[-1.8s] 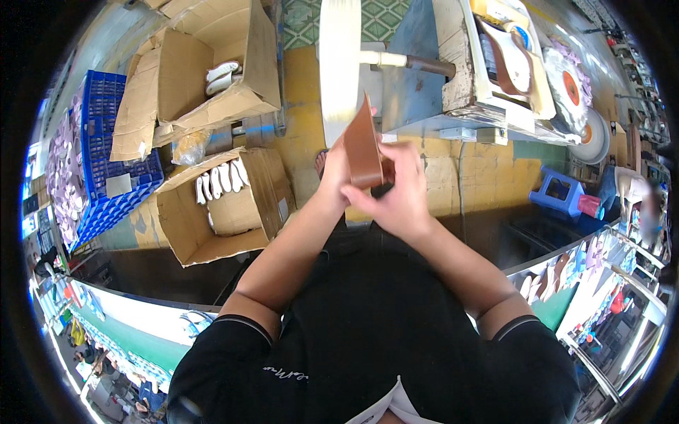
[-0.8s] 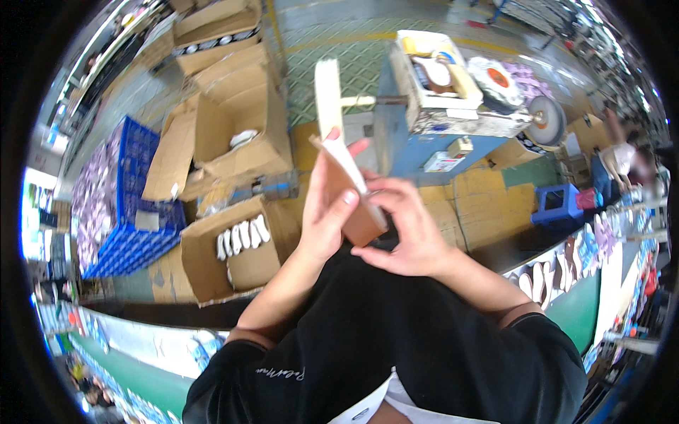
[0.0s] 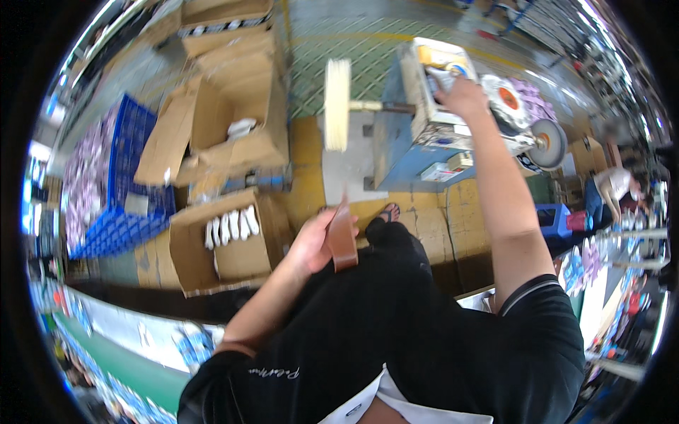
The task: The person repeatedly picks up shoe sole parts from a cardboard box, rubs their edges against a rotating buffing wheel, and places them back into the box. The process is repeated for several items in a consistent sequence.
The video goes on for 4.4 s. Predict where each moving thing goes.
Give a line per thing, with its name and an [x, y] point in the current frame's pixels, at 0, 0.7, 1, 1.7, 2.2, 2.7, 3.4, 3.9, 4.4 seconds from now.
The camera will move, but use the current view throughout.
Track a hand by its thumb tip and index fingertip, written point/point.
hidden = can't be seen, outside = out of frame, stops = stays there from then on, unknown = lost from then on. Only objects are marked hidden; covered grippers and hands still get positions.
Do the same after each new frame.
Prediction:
brown wedge shoe sole with white top: [342, 235] [319, 280] [320, 254] [317, 243] [328, 237] [331, 234] [330, 232] [352, 224] [355, 220]
brown wedge shoe sole with white top: [441, 81] [332, 252] [323, 227] [314, 227] [325, 223] [329, 219] [327, 216] [352, 210] [354, 212]
small yellowish scrap: hidden hidden hidden hidden hidden [460, 83] [472, 87] [355, 195] [359, 200]
left hand: [330, 208]/[348, 209] [307, 199]/[358, 219] [318, 233]/[336, 206] [312, 225]/[313, 206] [319, 222]/[322, 205] [327, 217]/[325, 202] [325, 214]/[327, 202] [349, 198]/[347, 189] [360, 202]/[354, 191]
right hand: [435, 91]/[461, 82] [364, 233]/[325, 225] [376, 188]/[339, 153] [460, 95]/[457, 94] [459, 96]/[456, 95] [460, 86]/[461, 85] [459, 97]/[458, 93] [356, 203]/[355, 196] [363, 207]/[358, 203]

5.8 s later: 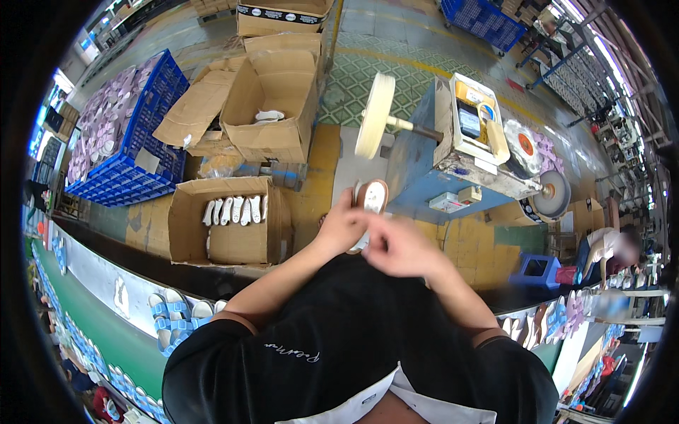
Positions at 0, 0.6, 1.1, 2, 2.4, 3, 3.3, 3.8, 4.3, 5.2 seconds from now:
brown wedge shoe sole with white top: [362, 207] [361, 214] [309, 224] [269, 235] [270, 230] [270, 230] hidden hidden hidden hidden
brown wedge shoe sole with white top: [370, 210] [371, 219] [316, 215] [276, 240] [282, 242] [270, 236] hidden hidden hidden hidden
brown wedge shoe sole with white top: hidden hidden hidden hidden hidden hidden hidden [493, 341] [483, 339] [452, 301]
left hand: [372, 212]/[360, 190] [361, 232]/[355, 195] [309, 207]/[312, 201] [270, 244]/[269, 242] [278, 246]/[278, 248] [278, 236]/[267, 244] [262, 207]/[254, 208] [330, 234]/[331, 228] [366, 233]/[369, 218] [427, 231]/[421, 240]
right hand: [367, 253]/[346, 225] [391, 198]/[387, 200] [415, 238]/[407, 241] [375, 244]/[376, 248] [383, 254]/[387, 257] [372, 251]/[375, 255] [392, 248]/[396, 248] [457, 297]/[458, 293] [474, 350]/[494, 342] [444, 315]/[464, 299]

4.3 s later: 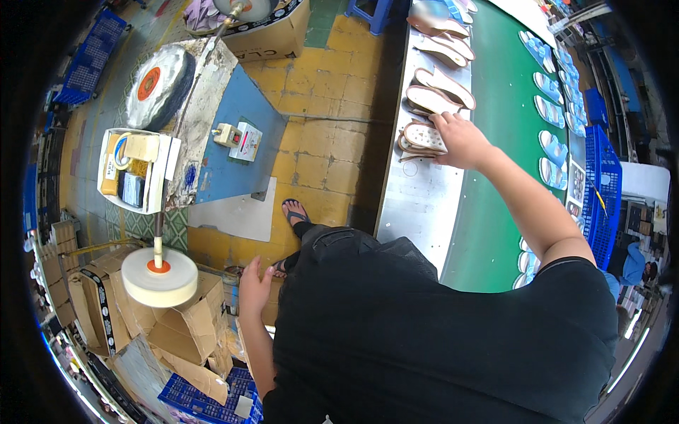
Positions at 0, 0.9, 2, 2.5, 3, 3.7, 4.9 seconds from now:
brown wedge shoe sole with white top: [426, 138] [341, 229] [226, 293] [196, 313] [199, 332] [194, 312] [210, 316]
small white sticker: hidden hidden [253, 288] [224, 304] [223, 305] [223, 306] hidden
left hand: [270, 270]/[258, 258] [251, 254]/[268, 239] [208, 283]/[211, 271] [187, 298]/[181, 296] [198, 312]/[187, 315] [191, 293]/[187, 291] [204, 295]/[204, 289]
right hand: [439, 154]/[438, 120] [360, 237]/[342, 211] [266, 286]/[232, 264] [237, 297]/[221, 305] [238, 316]/[225, 323] [230, 296]/[213, 303] [246, 304]/[231, 311]

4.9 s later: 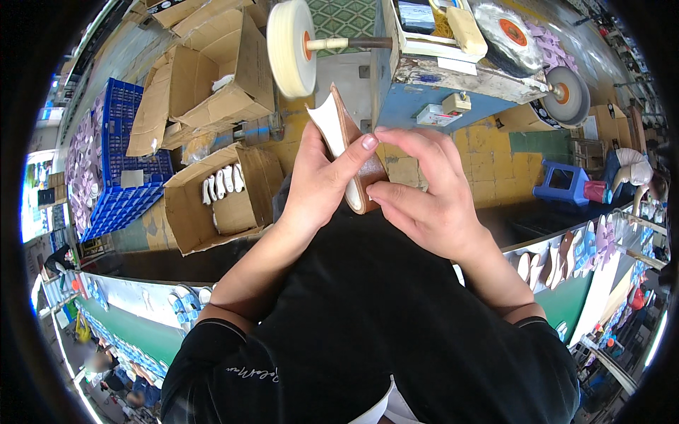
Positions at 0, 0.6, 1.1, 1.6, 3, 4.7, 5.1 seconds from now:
brown wedge shoe sole with white top: [348, 151] [350, 154] [347, 161] [332, 162] [330, 141] [335, 158] [298, 166]
small white sticker: hidden hidden [415, 170] [401, 178] hidden hidden hidden
left hand: [370, 138]/[349, 125] [366, 138]/[359, 133] [349, 130]/[356, 123] [290, 135]/[318, 124] [337, 137]/[336, 121] [317, 174]/[280, 98] [301, 187]/[237, 120]
right hand: [386, 200]/[384, 188] [380, 190]/[382, 182] [423, 169]/[422, 169] [410, 174]/[407, 175] [375, 177]/[387, 165] [378, 196]/[372, 139] [363, 190]/[340, 148]

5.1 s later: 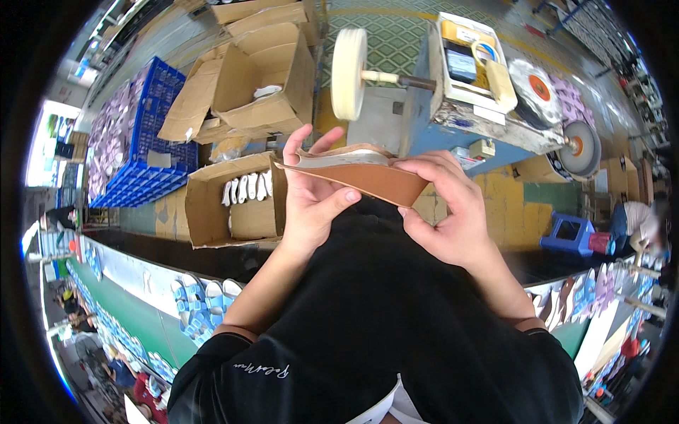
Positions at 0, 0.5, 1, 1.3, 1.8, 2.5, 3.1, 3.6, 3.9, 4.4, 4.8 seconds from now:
brown wedge shoe sole with white top: [361, 175] [365, 164] [349, 161] [355, 144] [363, 139] [361, 136] [363, 133] [360, 175] [355, 161] [349, 154] [348, 160]
left hand: [358, 194]/[309, 124] [358, 175]/[308, 122] [334, 158]/[338, 151] [341, 140]/[352, 138] [349, 133]/[364, 133] [346, 132]/[362, 132] [350, 127]/[364, 128] [353, 161]/[361, 151] [342, 145]/[354, 117] [332, 140]/[338, 92] [325, 145]/[326, 90]
right hand: [410, 205]/[402, 165] [401, 203]/[400, 158] [350, 181]/[355, 164] [351, 159]/[362, 155] [351, 144]/[366, 148] [352, 142]/[365, 144] [354, 139]/[367, 140] [359, 212]/[369, 178] [360, 214]/[364, 171] [363, 210]/[362, 171] [366, 216]/[365, 179]

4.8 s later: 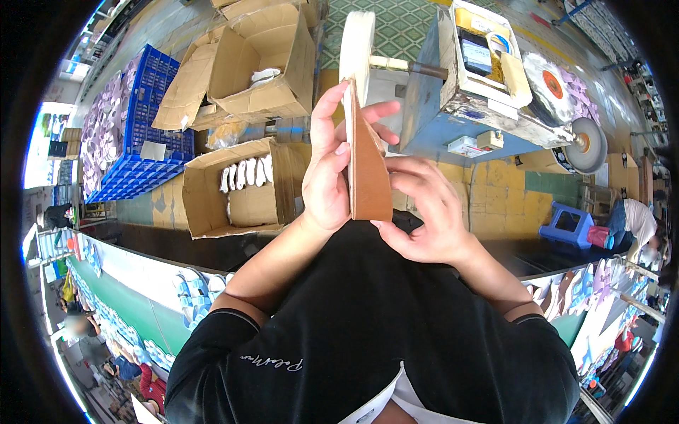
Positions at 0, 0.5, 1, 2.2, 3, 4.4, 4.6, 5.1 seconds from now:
brown wedge shoe sole with white top: [366, 159] [363, 152] [377, 142] [366, 128] [362, 125] [363, 143] [362, 136] [364, 129]
left hand: [343, 144]/[341, 81] [332, 141]/[312, 110] [351, 150]/[325, 127] [373, 130]/[362, 126] [376, 128]/[358, 130] [385, 183]/[361, 145] [376, 157]/[355, 132] [374, 139]/[356, 121]
right hand: [382, 216]/[384, 180] [381, 203]/[388, 149] [408, 169]/[417, 122] [380, 120]/[363, 122] [374, 117]/[355, 121] [382, 121]/[358, 122] [374, 122]/[355, 129] [375, 121]/[357, 125]

